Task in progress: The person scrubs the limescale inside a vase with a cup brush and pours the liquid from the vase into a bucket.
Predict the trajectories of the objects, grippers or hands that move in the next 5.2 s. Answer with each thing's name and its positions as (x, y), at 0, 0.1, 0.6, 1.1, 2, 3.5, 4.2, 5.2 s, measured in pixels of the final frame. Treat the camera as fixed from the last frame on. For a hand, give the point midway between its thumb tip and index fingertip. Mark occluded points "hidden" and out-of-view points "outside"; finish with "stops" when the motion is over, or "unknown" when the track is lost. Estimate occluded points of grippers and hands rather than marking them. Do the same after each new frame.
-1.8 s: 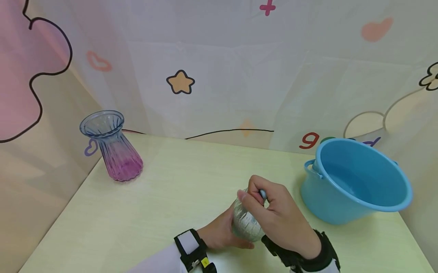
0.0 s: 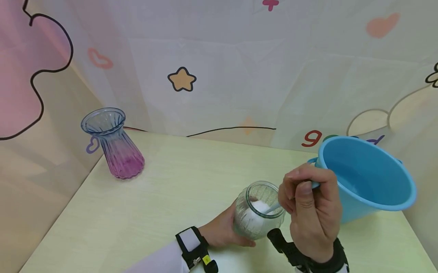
cup brush with light blue handle and white sponge head: (274, 206) (276, 205) (274, 204) (261, 211) (262, 211) (284, 207) (269, 207) (259, 215)
right hand: (292, 176) (293, 174) (280, 165) (258, 185) (262, 183) (326, 177) (283, 176) (258, 187)

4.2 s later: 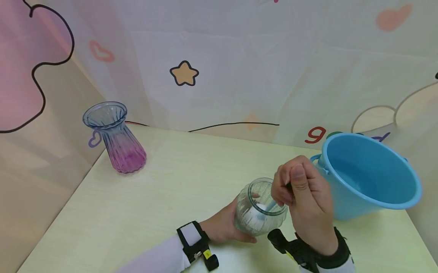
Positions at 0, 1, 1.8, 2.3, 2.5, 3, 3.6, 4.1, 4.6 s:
cup brush with light blue handle and white sponge head: (271, 205) (261, 212) (276, 199) (274, 197) (268, 200) (259, 205) (256, 212) (269, 201) (290, 198)
right hand: (286, 173) (260, 184) (318, 174) (315, 174) (298, 174) (262, 175) (262, 183) (301, 181) (352, 190)

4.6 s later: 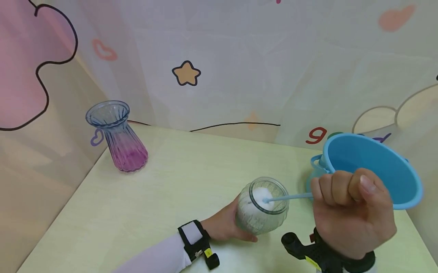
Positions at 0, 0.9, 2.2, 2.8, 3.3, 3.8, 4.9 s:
cup brush with light blue handle and white sponge head: (291, 197) (288, 196) (271, 198) (278, 198) (293, 199) (294, 201) (261, 207)
right hand: (353, 189) (343, 186) (289, 179) (312, 186) (350, 208) (352, 212) (260, 190)

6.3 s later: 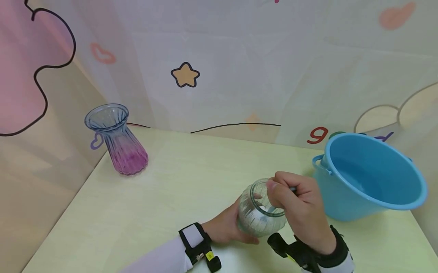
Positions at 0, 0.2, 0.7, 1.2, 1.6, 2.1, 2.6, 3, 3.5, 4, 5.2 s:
cup brush with light blue handle and white sponge head: (272, 209) (270, 208) (259, 212) stops
right hand: (278, 189) (281, 190) (259, 195) (257, 195) (258, 193) (259, 193) (259, 197) stops

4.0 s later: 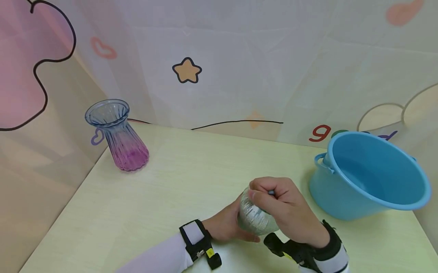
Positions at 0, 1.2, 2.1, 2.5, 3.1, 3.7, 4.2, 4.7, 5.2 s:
cup brush with light blue handle and white sponge head: (259, 210) (259, 210) (260, 210) (262, 208) (260, 210) (261, 210) (264, 208) (265, 204) (280, 200)
right hand: (260, 197) (260, 195) (259, 195) (260, 191) (258, 192) (259, 194) (262, 191) (274, 188) (317, 181)

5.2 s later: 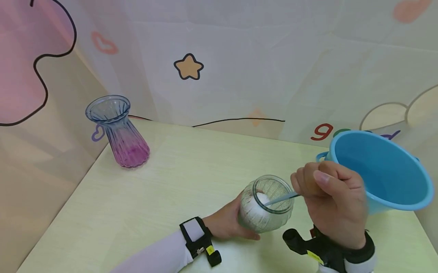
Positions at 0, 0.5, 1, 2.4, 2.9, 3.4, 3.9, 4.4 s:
cup brush with light blue handle and white sponge head: (282, 199) (296, 194) (294, 197) (262, 209) (262, 205) (260, 210) stops
right hand: (320, 180) (358, 181) (350, 184) (262, 191) (261, 189) (262, 192) stops

